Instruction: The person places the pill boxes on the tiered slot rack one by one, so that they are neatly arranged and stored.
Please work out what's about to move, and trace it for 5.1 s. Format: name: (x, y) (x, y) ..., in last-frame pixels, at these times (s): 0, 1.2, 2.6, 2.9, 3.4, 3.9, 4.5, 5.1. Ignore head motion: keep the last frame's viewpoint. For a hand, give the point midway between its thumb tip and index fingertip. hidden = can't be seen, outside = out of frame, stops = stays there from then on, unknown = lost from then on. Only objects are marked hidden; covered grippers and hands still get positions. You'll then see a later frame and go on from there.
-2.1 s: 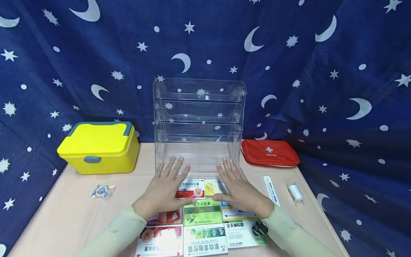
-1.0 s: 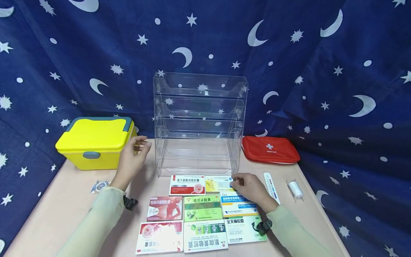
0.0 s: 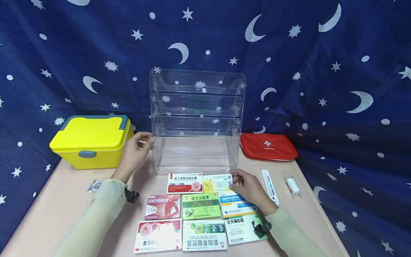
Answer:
yellow and white pill box: (218, 183) (190, 100) (171, 80) stops
blue and white pill box: (237, 204) (237, 204) (237, 204) (237, 204) (237, 204) (236, 201) (236, 189) (237, 190)
right hand: (234, 181) (210, 93) (187, 73) (203, 82) (250, 181) (250, 195) (252, 185) (256, 188)

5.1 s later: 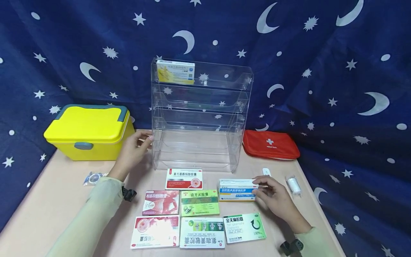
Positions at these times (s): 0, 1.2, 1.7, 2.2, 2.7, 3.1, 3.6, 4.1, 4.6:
blue and white pill box: (239, 190) (224, 64) (227, 70) stops
white pill box with green ring logo: (245, 228) (245, 228) (245, 228) (245, 228) (245, 228) (245, 227) (246, 225) (247, 218) (232, 179)
right hand: (259, 188) (245, 50) (248, 58) (263, 80) (252, 181) (262, 214) (260, 218) (265, 218) (253, 179)

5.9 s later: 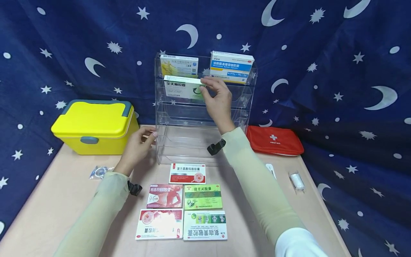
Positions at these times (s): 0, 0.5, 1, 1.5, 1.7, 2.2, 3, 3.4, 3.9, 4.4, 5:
lime green pill box: (203, 196) (203, 196) (203, 196) (204, 196) (204, 196) (208, 192) (221, 151) (229, 93) (227, 84) (225, 90) (225, 92)
right hand: (204, 82) (200, 83) (214, 132) (219, 191) (219, 192) (224, 190) (242, 151) (252, 91) (249, 80) (247, 83) (234, 127)

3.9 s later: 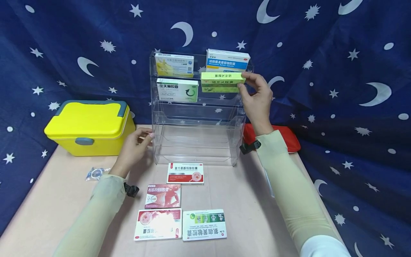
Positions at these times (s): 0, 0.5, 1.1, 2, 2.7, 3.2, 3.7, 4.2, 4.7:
white pill box with green picture strip: (204, 225) (204, 225) (204, 225) (205, 219) (207, 216) (204, 173) (187, 111) (182, 109) (175, 111)
right hand: (245, 78) (243, 82) (231, 126) (222, 213) (226, 214) (223, 169) (208, 112) (202, 104) (195, 105)

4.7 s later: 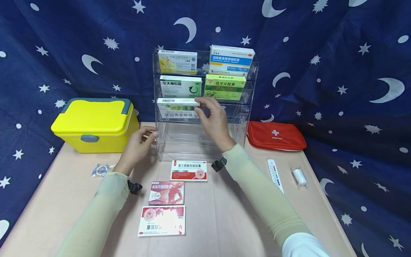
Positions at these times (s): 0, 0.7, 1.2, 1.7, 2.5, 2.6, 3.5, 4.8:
white pill box with red stripe: (189, 171) (189, 171) (189, 171) (189, 170) (195, 176) (196, 175) (203, 164) (224, 109)
right hand: (198, 103) (204, 135) (203, 170) (205, 175) (214, 177) (215, 177) (225, 164) (247, 103)

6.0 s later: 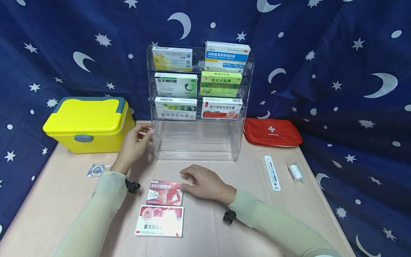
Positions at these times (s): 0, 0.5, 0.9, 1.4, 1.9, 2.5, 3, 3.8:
red pill box with human figure: (165, 193) (166, 190) (175, 176) (174, 180) (178, 147) (175, 127) (176, 129) (177, 131)
right hand: (184, 181) (179, 187) (186, 173) (186, 180) (192, 146) (188, 124) (187, 127) (188, 208)

